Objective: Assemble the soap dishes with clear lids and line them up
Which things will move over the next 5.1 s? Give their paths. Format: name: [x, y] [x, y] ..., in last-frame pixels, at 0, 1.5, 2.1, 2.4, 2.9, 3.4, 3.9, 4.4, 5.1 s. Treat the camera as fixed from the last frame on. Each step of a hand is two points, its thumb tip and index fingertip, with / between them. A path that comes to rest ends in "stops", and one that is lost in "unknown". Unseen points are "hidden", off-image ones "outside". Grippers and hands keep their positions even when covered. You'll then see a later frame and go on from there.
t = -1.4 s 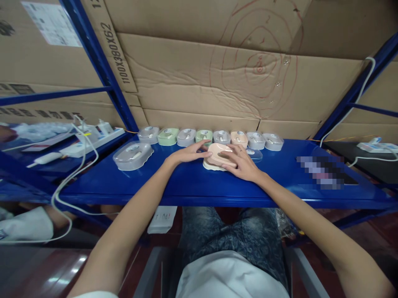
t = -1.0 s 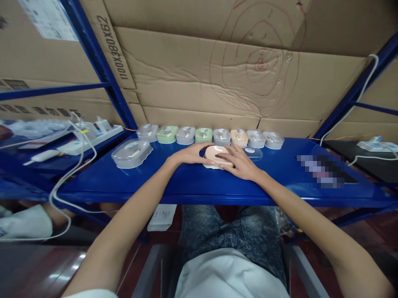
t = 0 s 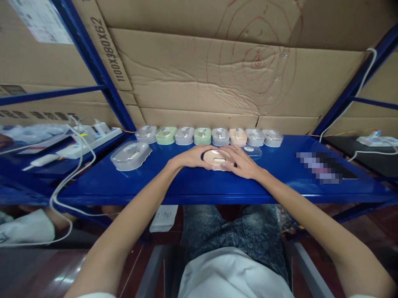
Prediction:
peach soap dish: [216, 159] [224, 160] [224, 160] [224, 160] [224, 159] [224, 161] [224, 160] [224, 159] [197, 159]
clear lid with sticker: [251, 151] [226, 156] [225, 157] [225, 157] [225, 156] [225, 156] [225, 156] [225, 155] [197, 153]
left hand: [216, 169]/[222, 151] [220, 172]/[222, 149] [219, 172]/[222, 150] [219, 172]/[222, 149] [220, 173]/[224, 149] [220, 175]/[224, 149] [220, 174]/[223, 145] [220, 168]/[228, 151] [197, 163]/[205, 158]
right hand: [223, 163]/[218, 149] [226, 167]/[221, 150] [226, 168]/[219, 151] [225, 169]/[218, 152] [227, 171]/[221, 149] [227, 174]/[221, 149] [226, 173]/[222, 149] [226, 173]/[226, 150] [227, 163]/[224, 155]

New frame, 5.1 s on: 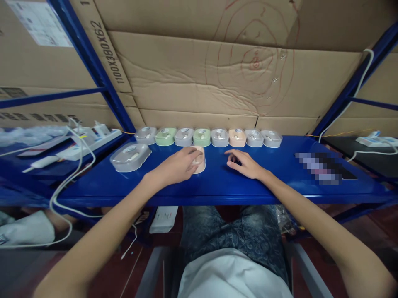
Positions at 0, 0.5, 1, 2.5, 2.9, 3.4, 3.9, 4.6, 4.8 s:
peach soap dish: [197, 161] [165, 155] [158, 155] [150, 159] stops
clear lid with sticker: [196, 155] [164, 150] [158, 151] [150, 154] stops
gray soap dish: [271, 139] [271, 139] [271, 139] [271, 139] [271, 139] [270, 141] [271, 142] [256, 137] [230, 154]
clear lid with sticker: [271, 135] [271, 135] [271, 135] [271, 135] [271, 135] [271, 137] [272, 138] [257, 134] [230, 150]
left hand: [196, 164]/[204, 159] [167, 161]/[170, 156] [166, 158]/[157, 146] [163, 155]/[150, 149] [163, 154]/[150, 148] [166, 154]/[155, 146] [165, 153]/[155, 147] [193, 142]/[188, 127] [222, 160]/[222, 133]
right hand: [226, 164]/[223, 156] [225, 164]/[224, 161] [225, 164]/[224, 162] [266, 146]/[273, 139] [266, 146]/[274, 139] [264, 145]/[275, 139] [263, 145]/[275, 137] [256, 141]/[257, 129] [232, 163]/[226, 146]

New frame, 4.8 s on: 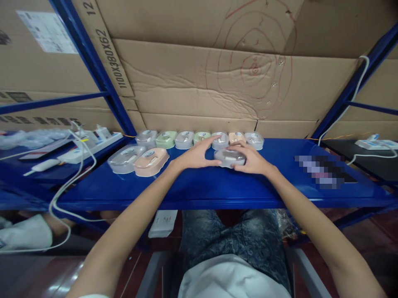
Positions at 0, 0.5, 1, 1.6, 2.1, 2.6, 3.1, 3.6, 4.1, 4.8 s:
gray soap dish: [229, 158] [225, 163] [224, 164] [224, 164] [223, 164] [222, 163] [225, 156] [222, 175] stops
clear lid with sticker: [230, 154] [225, 159] [246, 144] [249, 155] [250, 154] [254, 154] stops
cream soap dish base: hidden hidden hidden hidden hidden hidden [223, 168] [218, 158] [219, 157] [220, 155]
left hand: [222, 164]/[222, 137] [225, 174]/[225, 151] [223, 175]/[222, 148] [222, 175]/[222, 155] [222, 177]/[223, 152] [221, 176]/[223, 152] [221, 175]/[222, 148] [211, 166]/[215, 156] [212, 160]/[214, 155] [212, 156]/[214, 152]
right hand: [232, 166]/[226, 150] [225, 173]/[223, 152] [242, 153]/[243, 140] [250, 163]/[247, 149] [246, 159]/[243, 145] [225, 173]/[221, 159] [230, 162]/[226, 153] [226, 187]/[221, 171] [224, 187]/[224, 172] [231, 169]/[229, 165]

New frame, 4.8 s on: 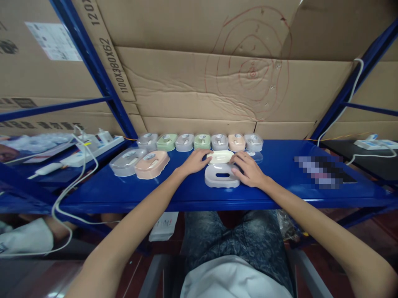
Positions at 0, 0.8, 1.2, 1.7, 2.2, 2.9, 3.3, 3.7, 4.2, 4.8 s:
gray soap dish: [222, 175] [222, 175] [219, 177] [219, 177] [224, 165] [227, 157] [225, 160] [223, 164] stops
cream soap dish base: [221, 156] [221, 156] [220, 156] [221, 157] [218, 151] [212, 158] [210, 158] hidden hidden hidden
left hand: [213, 158]/[215, 154] [212, 157]/[214, 151] [214, 163]/[215, 153] [215, 165]/[215, 157] [211, 163]/[212, 157] [215, 163]/[213, 154] [211, 154]/[216, 147] [216, 160]/[218, 158] [216, 162]/[216, 157] [216, 164]/[216, 156]
right hand: [231, 170]/[229, 166] [234, 165]/[230, 168] [225, 184]/[219, 169] [223, 191]/[219, 173] [226, 180]/[226, 161] [228, 170]/[226, 152] [226, 175]/[224, 156] [224, 179]/[221, 162] [226, 175]/[223, 154] [231, 162]/[230, 154]

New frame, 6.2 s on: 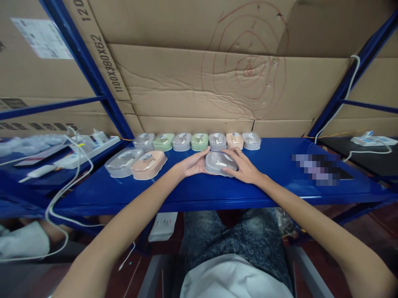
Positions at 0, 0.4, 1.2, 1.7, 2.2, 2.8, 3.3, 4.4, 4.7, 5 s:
gray soap dish: [220, 165] [221, 166] [222, 165] [221, 165] [222, 165] [222, 162] [222, 164] [188, 163] [178, 163] [177, 163]
clear lid with sticker: [222, 160] [222, 161] [223, 161] [222, 161] [223, 161] [224, 158] [223, 159] [186, 158] [177, 158] [176, 158]
left hand: [213, 147]/[220, 156] [216, 152]/[221, 156] [219, 155]/[223, 157] [218, 154]/[223, 155] [217, 156]/[222, 154] [217, 151]/[218, 153] [217, 155]/[215, 155] [190, 168]/[191, 160] [183, 166]/[181, 159] [180, 166]/[178, 158]
right hand: [222, 169]/[220, 150] [221, 172]/[218, 153] [221, 173]/[218, 154] [220, 172]/[218, 153] [220, 173]/[217, 154] [220, 172]/[221, 150] [222, 172]/[224, 153] [221, 179]/[220, 155] [221, 178]/[220, 157] [226, 168]/[227, 152]

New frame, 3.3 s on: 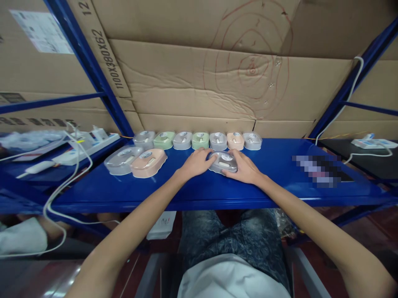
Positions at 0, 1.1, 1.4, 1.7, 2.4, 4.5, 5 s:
gray soap dish: [223, 164] [188, 162] [178, 162] [177, 162] [164, 158] [171, 159] [171, 159]
clear lid with sticker: [224, 159] [187, 157] [177, 157] [176, 157] [165, 153] [170, 155] [170, 155]
gray soap dish: [252, 142] [252, 142] [252, 142] [252, 142] [254, 142] [219, 144] [221, 144]
clear lid with sticker: [252, 137] [252, 137] [252, 137] [252, 137] [255, 138] [220, 142] [222, 142]
left hand: [217, 154]/[216, 155] [190, 168]/[192, 159] [183, 165]/[181, 157] [180, 165]/[178, 156] [191, 159]/[193, 154] [207, 140]/[210, 143] [209, 139]/[213, 144]
right hand: [222, 172]/[225, 152] [221, 179]/[221, 155] [221, 178]/[220, 157] [227, 168]/[228, 151] [249, 146]/[258, 141] [218, 163]/[216, 141] [218, 164]/[216, 142]

